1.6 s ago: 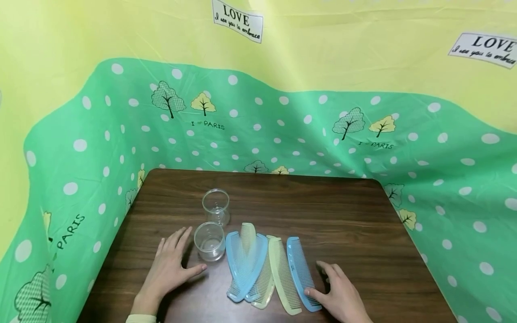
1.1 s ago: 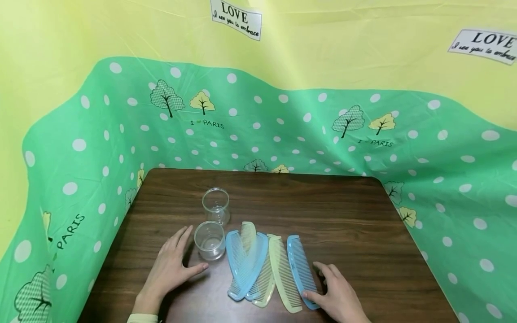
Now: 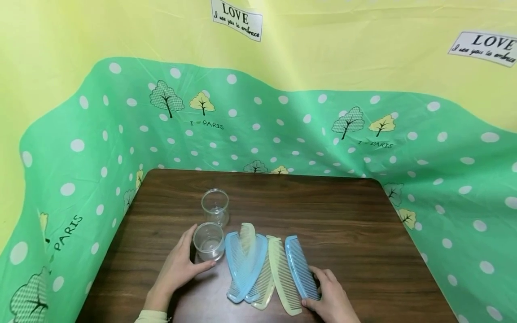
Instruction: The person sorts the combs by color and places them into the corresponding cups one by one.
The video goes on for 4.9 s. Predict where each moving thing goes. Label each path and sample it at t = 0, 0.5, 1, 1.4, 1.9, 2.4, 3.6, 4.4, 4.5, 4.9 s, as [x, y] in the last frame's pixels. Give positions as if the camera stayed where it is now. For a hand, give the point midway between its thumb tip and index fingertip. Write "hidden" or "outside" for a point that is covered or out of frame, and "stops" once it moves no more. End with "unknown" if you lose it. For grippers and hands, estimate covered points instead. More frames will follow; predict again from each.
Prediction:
blue plastic comb: [300, 270] [299, 267] [301, 262] [302, 257] [302, 252] [298, 243] [277, 232] [261, 226] [258, 225] [252, 224]
right hand: [314, 287] [316, 286] [320, 279] [322, 270] [326, 262] [325, 249] [308, 227] [291, 219] [290, 218] [282, 216]

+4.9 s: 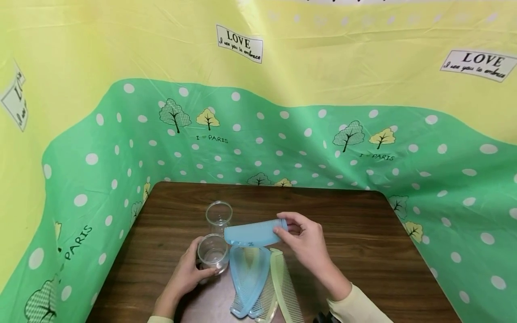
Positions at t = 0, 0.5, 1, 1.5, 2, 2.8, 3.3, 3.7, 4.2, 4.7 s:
blue plastic comb: [255, 233] [245, 237] [238, 238] [230, 239] [225, 240] [220, 243] stops
right hand: [284, 225] [270, 223] [260, 223] [247, 225] [240, 225] [230, 228] [233, 229] [238, 232] [247, 233] [258, 240]

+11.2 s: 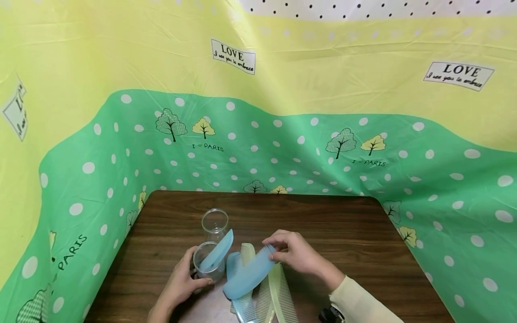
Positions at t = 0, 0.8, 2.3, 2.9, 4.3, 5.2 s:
blue plastic comb: [250, 274] [263, 261] [250, 246] [239, 246] [221, 249] [218, 251]
right hand: [273, 252] [286, 238] [280, 228] [265, 230] [240, 233] [233, 236]

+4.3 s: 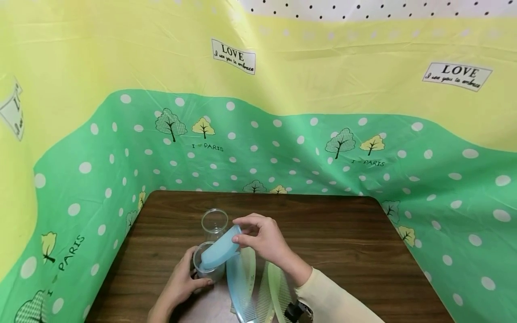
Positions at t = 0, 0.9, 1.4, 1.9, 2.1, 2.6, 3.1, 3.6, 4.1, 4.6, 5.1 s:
right hand: [240, 233] [233, 236] [231, 236] [229, 237] [231, 237] [240, 236] [244, 239] [243, 245] [241, 250] [241, 255] [239, 262]

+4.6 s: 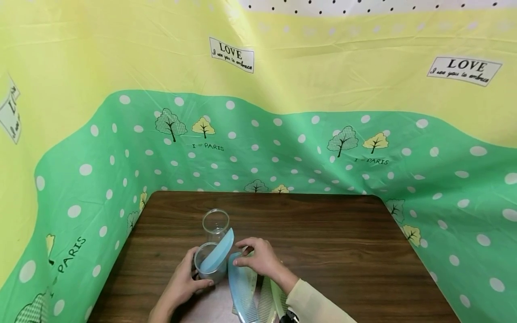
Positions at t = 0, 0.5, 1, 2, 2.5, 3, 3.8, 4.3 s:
right hand: [242, 255] [240, 263] [239, 261] [237, 261] [239, 264] [241, 261] [249, 257] [257, 256]

